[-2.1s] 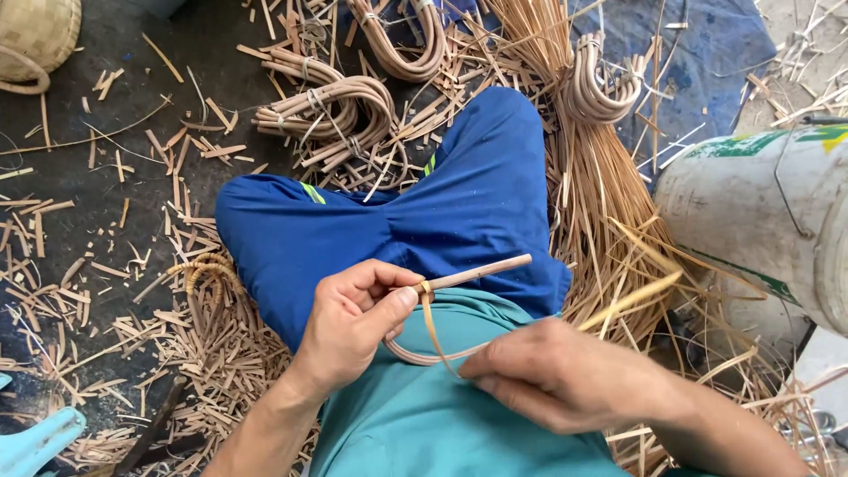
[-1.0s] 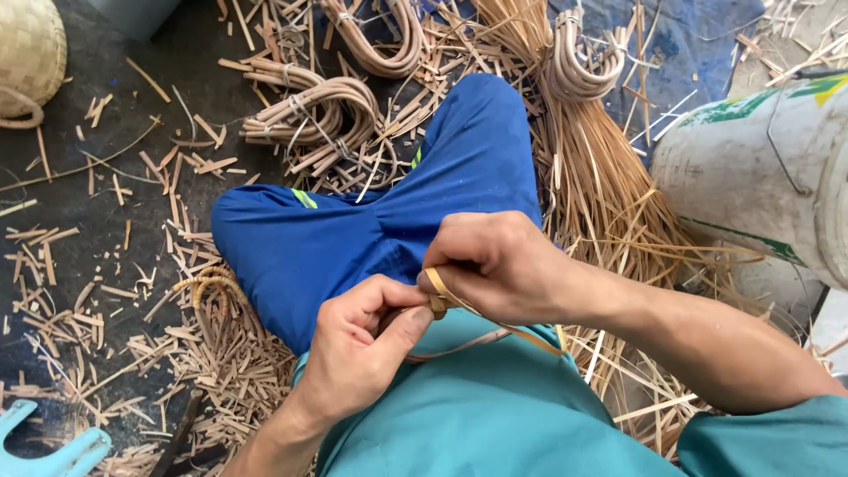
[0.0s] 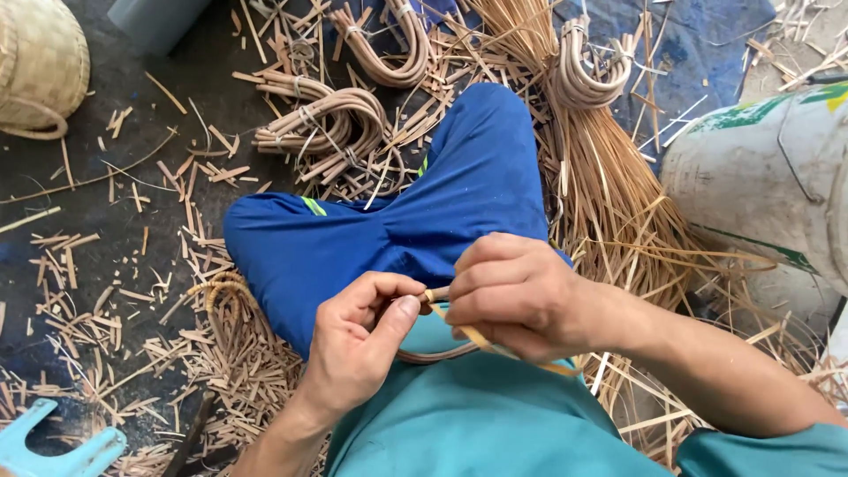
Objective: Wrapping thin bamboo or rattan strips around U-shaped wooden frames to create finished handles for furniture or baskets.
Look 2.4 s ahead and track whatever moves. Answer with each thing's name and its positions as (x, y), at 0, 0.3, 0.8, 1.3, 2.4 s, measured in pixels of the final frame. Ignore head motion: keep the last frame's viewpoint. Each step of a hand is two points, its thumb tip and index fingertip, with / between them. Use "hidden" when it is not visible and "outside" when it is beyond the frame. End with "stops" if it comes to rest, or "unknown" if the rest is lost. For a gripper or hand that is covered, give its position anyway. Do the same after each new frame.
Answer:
U-shaped rattan handle frame: (427, 299) (418, 352) (434, 309) (440, 309) (402, 291)
thin yellow wrapping strip: (482, 342) (456, 328) (510, 308) (505, 306) (409, 326)
left hand: (412, 303)/(421, 293) (419, 303)/(429, 295) (423, 317)/(423, 302) (431, 304)/(432, 304) (384, 293)/(396, 295)
right hand: (458, 328)/(453, 321) (438, 308)/(434, 295) (418, 276)/(437, 295) (416, 286)/(435, 300) (447, 357)/(415, 343)

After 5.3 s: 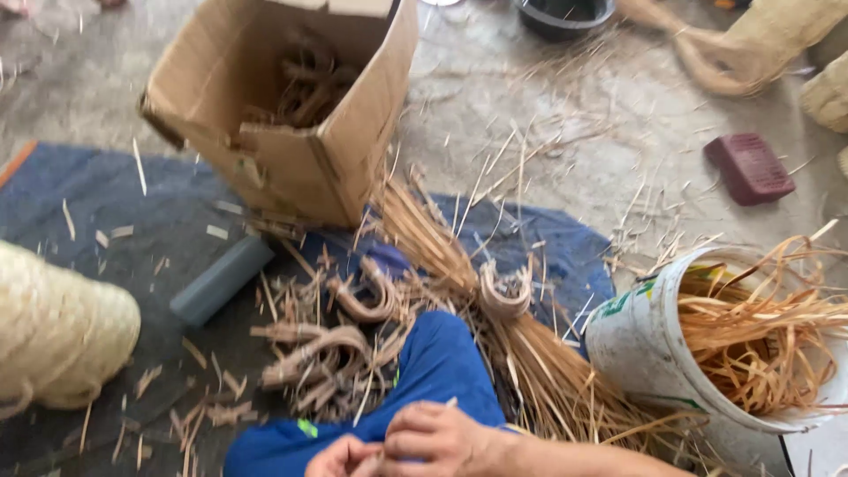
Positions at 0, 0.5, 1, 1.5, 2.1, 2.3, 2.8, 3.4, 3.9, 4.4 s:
U-shaped rattan handle frame: (387, 453) (394, 435) (390, 440) (411, 442) (411, 438) (412, 440) (398, 431) (396, 434) (402, 454) (402, 437)
thin yellow wrapping strip: hidden outside outside (416, 457) (426, 436) (408, 459) (411, 389) (419, 476) (387, 432) (387, 423)
right hand: (405, 471)/(388, 458) (412, 474)/(391, 453) (403, 464)/(387, 450) (396, 419)/(404, 427) (396, 412)/(402, 422) (397, 419)/(410, 431) (439, 435)/(439, 394) (441, 435)/(418, 418) (393, 427)/(396, 417) (389, 415)/(403, 420)

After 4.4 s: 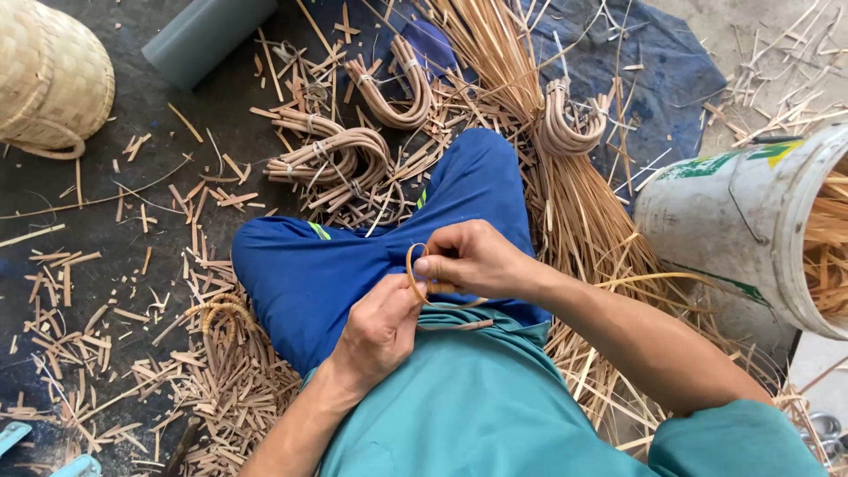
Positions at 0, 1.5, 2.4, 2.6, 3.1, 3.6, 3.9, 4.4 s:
U-shaped rattan handle frame: (429, 291) (424, 276) (383, 268) (379, 262) (372, 264) (404, 282) (410, 285) (387, 291)
thin yellow wrapping strip: (412, 273) (556, 272) (466, 288) (439, 290) (390, 271) (414, 270) (403, 269) (398, 305)
left hand: (421, 297)/(426, 289) (414, 280)/(417, 275) (377, 273)/(379, 266) (372, 267)/(377, 261) (362, 273)/(361, 262) (399, 288)/(389, 278) (408, 289)/(392, 284) (375, 296)/(381, 293)
right hand: (417, 265)/(429, 272) (440, 323)/(418, 303) (543, 303)/(545, 302) (480, 288)/(470, 272) (411, 300)/(393, 279) (411, 273)/(410, 278) (407, 260)/(406, 261) (408, 315)/(422, 332)

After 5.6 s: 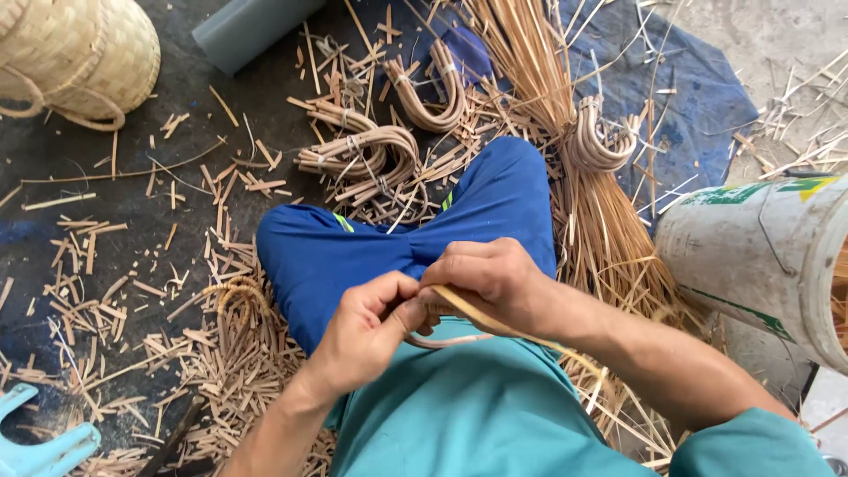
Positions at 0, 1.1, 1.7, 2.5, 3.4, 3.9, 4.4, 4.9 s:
U-shaped rattan handle frame: (417, 334) (451, 301) (416, 281) (439, 305) (432, 276) (437, 335) (457, 294) (465, 304)
thin yellow wrapping strip: (480, 317) (581, 267) (483, 336) (508, 312) (500, 322) (522, 334) (537, 274) (537, 266)
left hand: (425, 303)/(430, 307) (438, 304)/(441, 295) (405, 283)/(415, 281) (435, 306)/(438, 309) (423, 279)/(433, 276) (450, 299)/(456, 297) (449, 302)/(447, 296) (458, 309)/(456, 296)
right hand: (432, 302)/(429, 288) (444, 268)/(449, 284) (608, 221)/(617, 218) (443, 295)/(441, 286) (586, 234)/(608, 238) (461, 301)/(454, 285) (459, 270)/(462, 279) (455, 274)/(459, 288)

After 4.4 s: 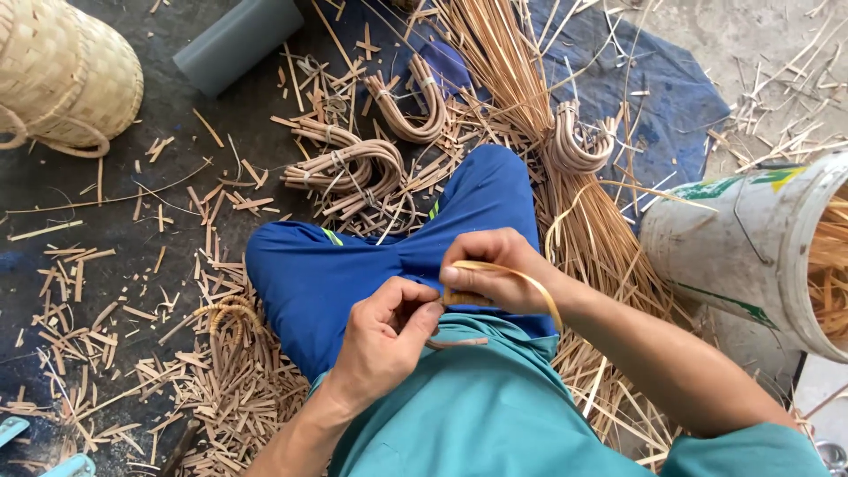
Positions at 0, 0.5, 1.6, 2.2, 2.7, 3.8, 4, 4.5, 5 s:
U-shaped rattan handle frame: (445, 299) (453, 309) (428, 340) (448, 306) (425, 284) (426, 294) (431, 293) (436, 325) (458, 306)
thin yellow wrapping strip: (522, 276) (522, 268) (447, 375) (424, 281) (472, 246) (504, 339) (486, 360) (437, 337) (430, 302)
left hand: (437, 308)/(436, 303) (445, 314)/(443, 301) (429, 305)/(437, 302) (438, 314)/(439, 302) (417, 290)/(424, 284) (418, 299)/(425, 293) (422, 297)/(427, 294) (449, 315)/(452, 313) (451, 314)/(452, 299)
right hand: (445, 276)/(449, 285) (442, 281)/(448, 294) (459, 333)/(437, 314) (437, 278)/(447, 294) (457, 335)/(447, 297) (623, 308)/(634, 302) (566, 309)/(560, 274) (450, 333)/(448, 311) (437, 275)/(460, 294)

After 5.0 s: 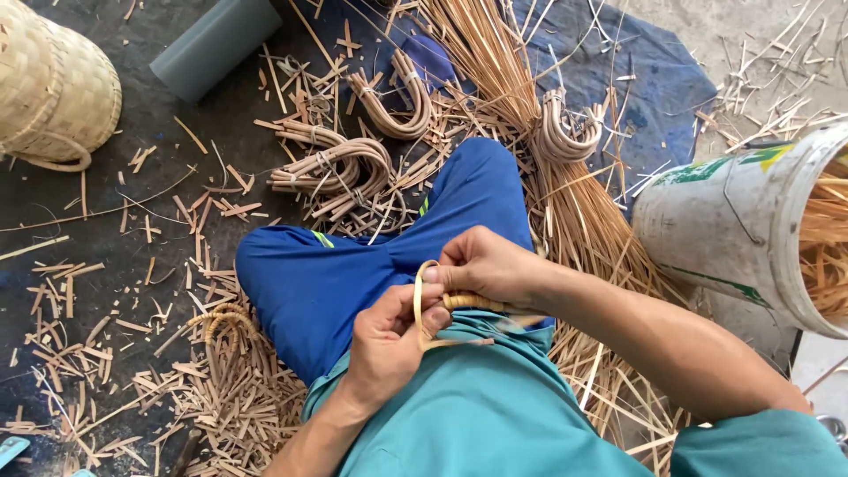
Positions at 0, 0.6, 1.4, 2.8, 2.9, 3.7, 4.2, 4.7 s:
U-shaped rattan handle frame: (447, 302) (429, 288) (419, 287) (413, 296) (411, 292) (393, 250) (417, 275) (399, 247)
thin yellow wrapping strip: (419, 299) (400, 291) (529, 315) (417, 311) (412, 308) (380, 281) (389, 266) (403, 280)
left hand: (439, 311)/(440, 296) (426, 290)/(431, 286) (406, 309)/(411, 294) (411, 324)/(403, 308) (406, 319)/(399, 303) (346, 271)/(355, 264) (391, 291)/(395, 284) (363, 268)/(367, 258)
right hand: (424, 273)/(448, 290) (466, 337)/(466, 310) (420, 339)/(429, 321) (429, 311)/(420, 317) (426, 310)/(415, 315) (403, 298)/(398, 295) (398, 271)/(397, 250) (425, 305)/(419, 316)

